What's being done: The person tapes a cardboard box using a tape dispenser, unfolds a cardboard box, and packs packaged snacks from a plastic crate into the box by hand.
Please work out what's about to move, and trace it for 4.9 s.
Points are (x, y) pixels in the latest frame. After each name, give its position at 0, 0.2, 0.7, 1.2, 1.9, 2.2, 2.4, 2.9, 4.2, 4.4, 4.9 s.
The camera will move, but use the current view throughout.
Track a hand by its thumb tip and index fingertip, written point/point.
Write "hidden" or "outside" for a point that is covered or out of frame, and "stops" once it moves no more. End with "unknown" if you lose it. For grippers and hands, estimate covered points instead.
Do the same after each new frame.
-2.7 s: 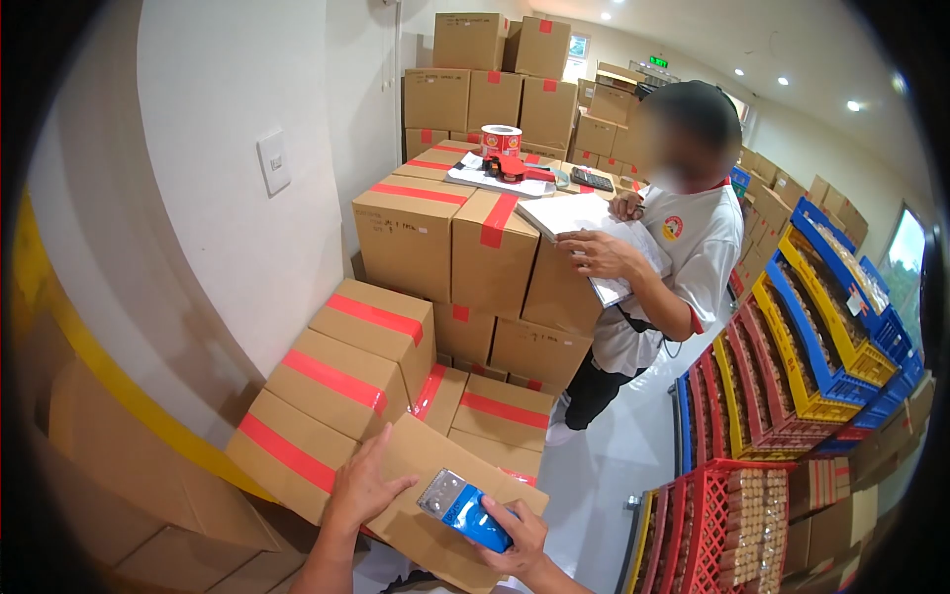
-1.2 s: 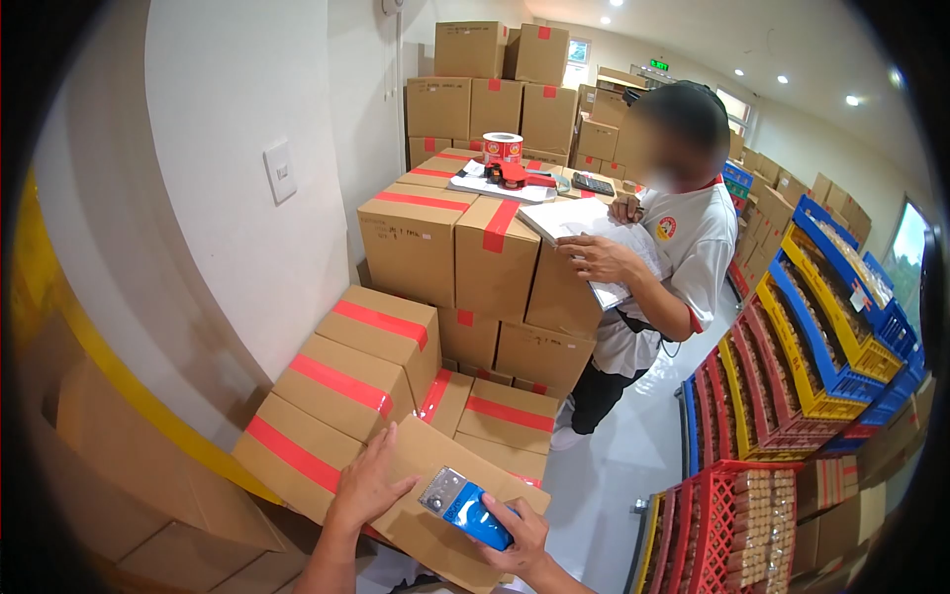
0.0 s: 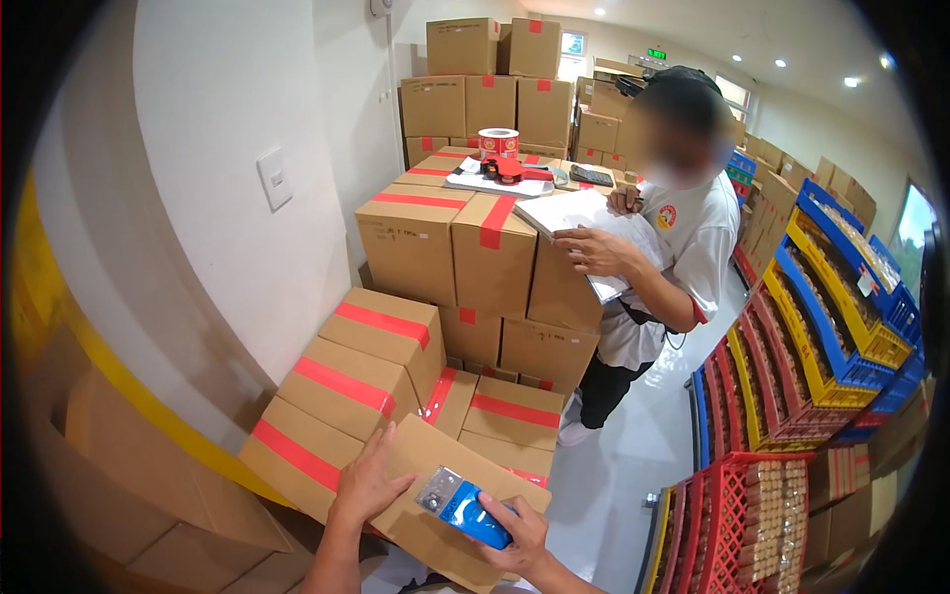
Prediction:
left hand: (415, 479)/(388, 423) (413, 473)/(388, 424) (398, 462)/(387, 424) (402, 465)/(385, 424) (395, 464)/(381, 427) (393, 462)/(380, 428) (401, 464)/(381, 427) (405, 467)/(380, 426) (417, 478)/(380, 424) unknown

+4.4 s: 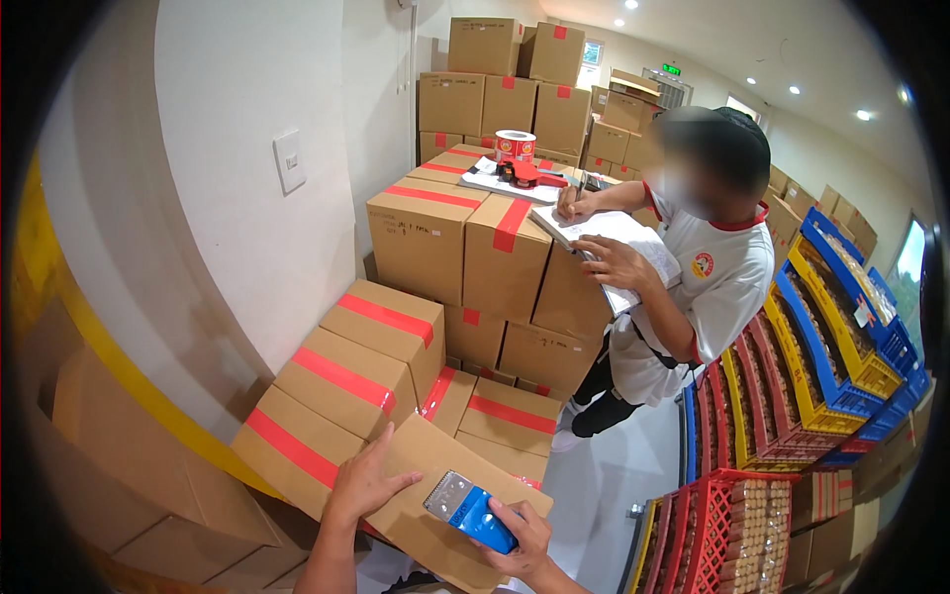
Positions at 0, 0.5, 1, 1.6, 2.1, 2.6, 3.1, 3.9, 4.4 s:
blue tape dispenser with tape roll: (472, 512) (471, 512) (471, 512) (470, 510) (495, 525) (499, 529) (416, 484) (398, 475) (394, 476)
plain brown cardboard box: (453, 500) (453, 500) (453, 504) (449, 511) (434, 511) (388, 517) (388, 517) (415, 511) (430, 518)
right hand: (470, 536)/(489, 501) (470, 536)/(490, 500) (472, 535)/(491, 500) (486, 539)/(486, 496) (497, 552)/(503, 514) (499, 553)/(511, 517) (431, 508)/(424, 463) (407, 495)/(403, 450) (398, 496)/(402, 463)

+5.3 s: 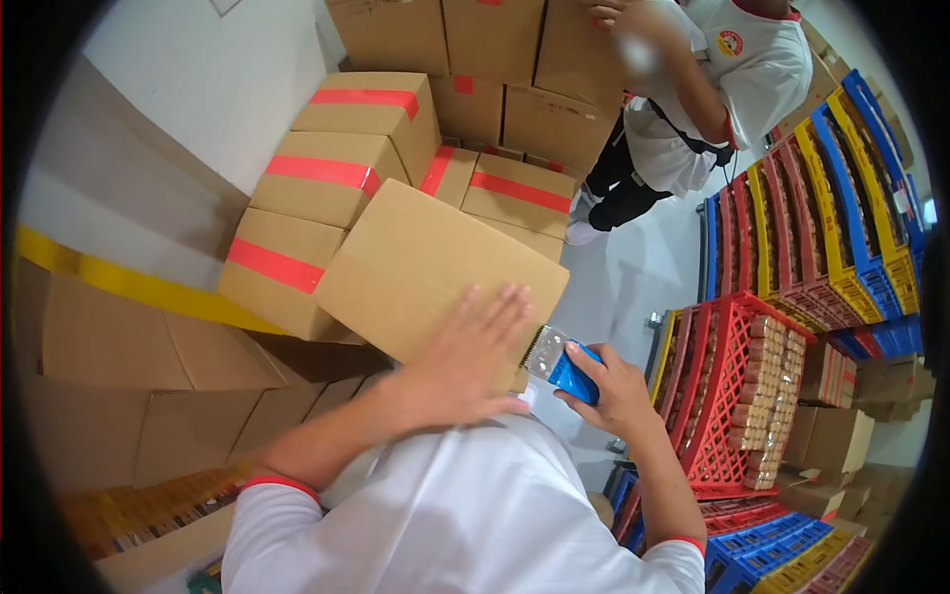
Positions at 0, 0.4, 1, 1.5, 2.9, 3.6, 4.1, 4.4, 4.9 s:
blue tape dispenser with tape roll: (566, 368) (567, 370) (603, 299) (578, 342) (539, 153) (609, 320) (516, 243) (492, 244) (485, 245)
plain brown cardboard box: (438, 285) (466, 282) (452, 300) (422, 321) (439, 312) (430, 293) stops
left hand: (514, 385)/(526, 303) (517, 378)/(553, 322) (452, 229)/(420, 189) (438, 265)/(415, 245) (441, 245)/(415, 245) (501, 213)/(512, 187) (496, 214)/(504, 191) (503, 213)/(509, 187) (504, 206)/(505, 189)
right hand: (564, 396)/(566, 344) (590, 392)/(578, 362) (613, 302)/(628, 277) (589, 330)/(586, 317) (536, 162)/(574, 128) (573, 353)/(648, 302) (491, 278)/(561, 216) (483, 277)/(524, 212) (481, 279)/(517, 209)

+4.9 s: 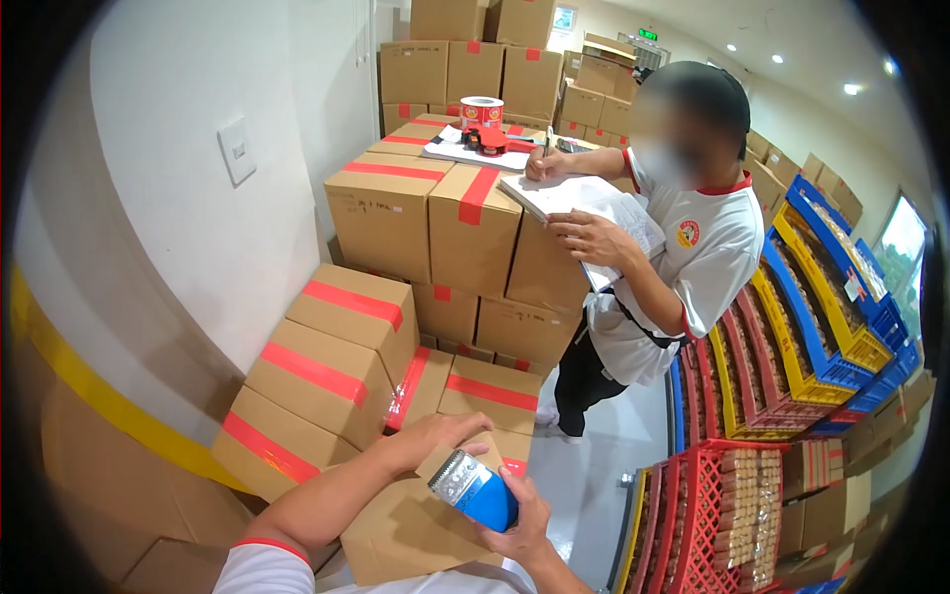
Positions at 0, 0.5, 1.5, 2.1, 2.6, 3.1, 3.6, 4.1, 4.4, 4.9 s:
blue tape dispenser with tape roll: (475, 492) (474, 491) (474, 489) (477, 490) (479, 488) (603, 504) (586, 540) (526, 495) (509, 477) (514, 480)
left hand: (487, 449)/(486, 429) (485, 451)/(484, 426) (487, 453)/(489, 420) (489, 454)/(489, 430) (487, 454)/(489, 431) (488, 455)/(494, 432) (553, 499)/(577, 506) (491, 407)/(492, 411) (486, 411)/(486, 410) (482, 398)/(482, 419)
right hand: (471, 511)/(501, 470) (468, 511)/(501, 471) (471, 510)/(502, 469) (467, 512)/(502, 472) (470, 508)/(508, 470) (613, 514)/(625, 479) (570, 551)/(606, 532) (523, 515)/(540, 475) (511, 494)/(528, 455) (514, 499)/(532, 461)

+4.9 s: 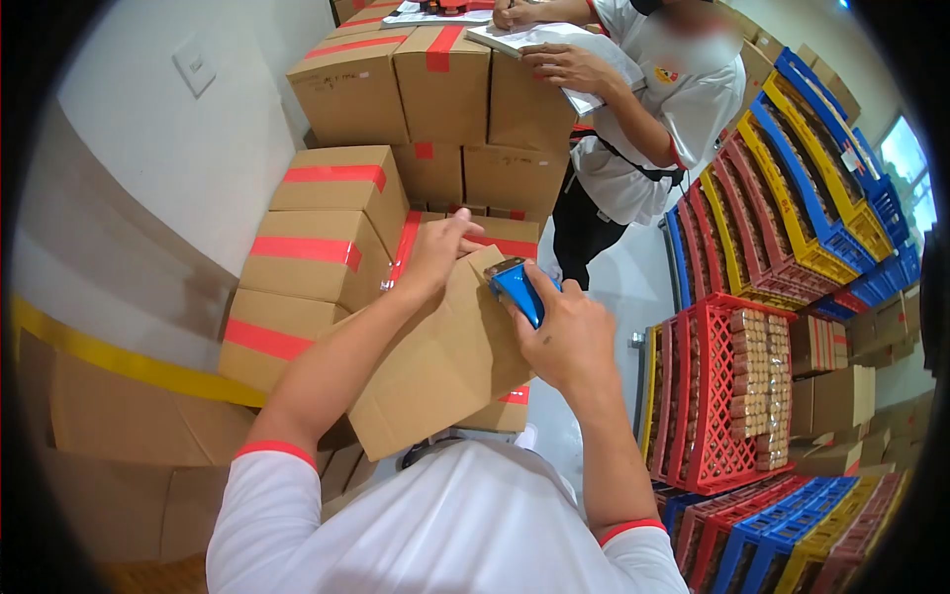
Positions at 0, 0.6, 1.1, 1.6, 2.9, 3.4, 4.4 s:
blue tape dispenser with tape roll: (517, 291) (572, 369) (564, 382) (607, 371) (466, 192) (505, 231) (610, 341)
plain brown cardboard box: (438, 356) (445, 353) (450, 351) (451, 340) (434, 344) (436, 335) (457, 339)
left hand: (472, 218)/(476, 245) (490, 209)/(499, 248) (540, 342)/(550, 288) (532, 357)/(567, 304) (439, 256)/(434, 262) (474, 248)/(463, 258) (403, 258)/(364, 285)
right hand: (519, 313)/(532, 267) (572, 397)/(584, 342) (567, 409)/(570, 368) (617, 376)/(616, 363) (469, 194)/(478, 156) (518, 222)/(512, 215) (636, 344)/(600, 331)

